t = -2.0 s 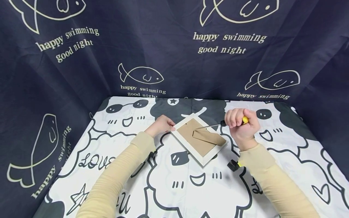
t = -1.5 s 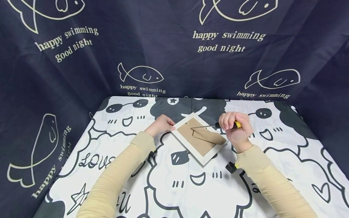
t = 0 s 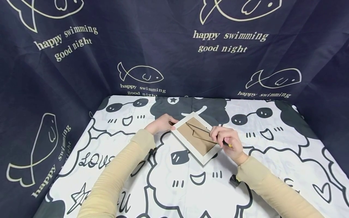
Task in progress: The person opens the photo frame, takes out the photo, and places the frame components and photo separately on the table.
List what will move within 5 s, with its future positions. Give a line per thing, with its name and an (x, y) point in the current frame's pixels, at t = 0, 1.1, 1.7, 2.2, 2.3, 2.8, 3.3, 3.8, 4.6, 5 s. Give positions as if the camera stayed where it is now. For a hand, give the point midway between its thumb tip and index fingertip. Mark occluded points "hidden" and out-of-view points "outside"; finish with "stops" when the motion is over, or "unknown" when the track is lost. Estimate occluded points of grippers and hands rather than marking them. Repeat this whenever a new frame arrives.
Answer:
black and yellow screwdriver: (209, 133) (201, 117) (199, 112) (205, 126) (205, 127) (200, 117) (192, 104) (187, 96) (182, 94) (187, 96)
right hand: (227, 143) (215, 114) (211, 104) (223, 129) (222, 131) (213, 112) (198, 91) (189, 78) (179, 73) (189, 77)

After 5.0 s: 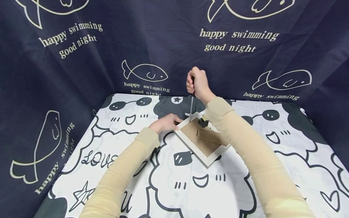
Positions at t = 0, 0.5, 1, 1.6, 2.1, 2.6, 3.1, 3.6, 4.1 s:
black and yellow screwdriver: (193, 96) (213, 107) (241, 116) (242, 123) (239, 136) (237, 141) (238, 142) (239, 142) (240, 144)
left hand: (184, 125) (185, 126) (184, 127) (180, 130) stops
right hand: (195, 77) (231, 92) (246, 102) (238, 120) (234, 136) (233, 143) (233, 143) (233, 145) (234, 147)

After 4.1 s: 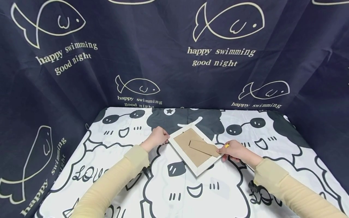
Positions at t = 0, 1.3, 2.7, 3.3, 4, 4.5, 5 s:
black and yellow screwdriver: (229, 150) (237, 170) (234, 166) (232, 157) (228, 157) (227, 158) (228, 160)
left hand: (172, 138) (173, 132) (174, 130) (174, 142) (176, 147) (176, 146) (175, 144)
right hand: (224, 153) (219, 160) (215, 158) (215, 149) (212, 150) (211, 152) (211, 154)

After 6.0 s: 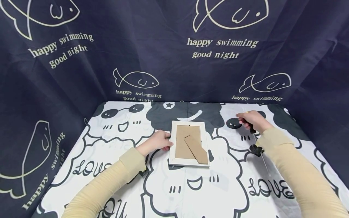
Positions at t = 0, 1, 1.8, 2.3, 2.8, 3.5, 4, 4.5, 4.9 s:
left hand: (175, 140) (175, 140) (175, 140) (176, 140) (175, 136) (198, 143) (209, 154) stops
right hand: (242, 118) (253, 120) (252, 121) (251, 120) (251, 120) (233, 111) (214, 116) (207, 121) (207, 123)

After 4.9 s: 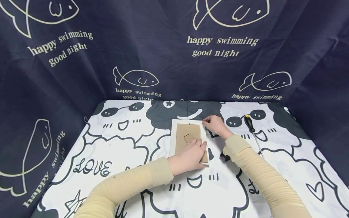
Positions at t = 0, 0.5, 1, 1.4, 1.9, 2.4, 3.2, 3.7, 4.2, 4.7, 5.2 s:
white photo frame: (189, 142) (189, 140) (188, 140) (188, 139) (188, 138) (187, 136) (184, 134) (182, 134) (179, 134) (176, 132) (173, 132)
left hand: (209, 155) (207, 155) (205, 156) (202, 155) (204, 151) (206, 139) (202, 130) (198, 128) (192, 128) (185, 125) (179, 124)
right hand: (207, 121) (207, 121) (206, 119) (205, 117) (204, 115) (202, 112) (197, 110) (197, 106) (200, 114) (195, 123) (188, 127)

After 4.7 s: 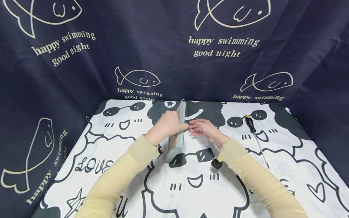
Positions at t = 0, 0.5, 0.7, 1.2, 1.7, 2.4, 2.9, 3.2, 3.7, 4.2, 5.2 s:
white photo frame: (177, 132) (173, 132) (171, 131) (168, 131) (166, 131) (169, 130) (174, 127) (176, 127) (183, 127) (189, 131) (192, 137)
left hand: (186, 125) (180, 124) (177, 123) (173, 121) (171, 121) (172, 119) (173, 117) (176, 115) (178, 113) (183, 120) (183, 130)
right hand: (196, 123) (189, 127) (187, 127) (184, 129) (182, 129) (181, 130) (186, 129) (190, 127) (198, 126) (206, 128) (210, 131)

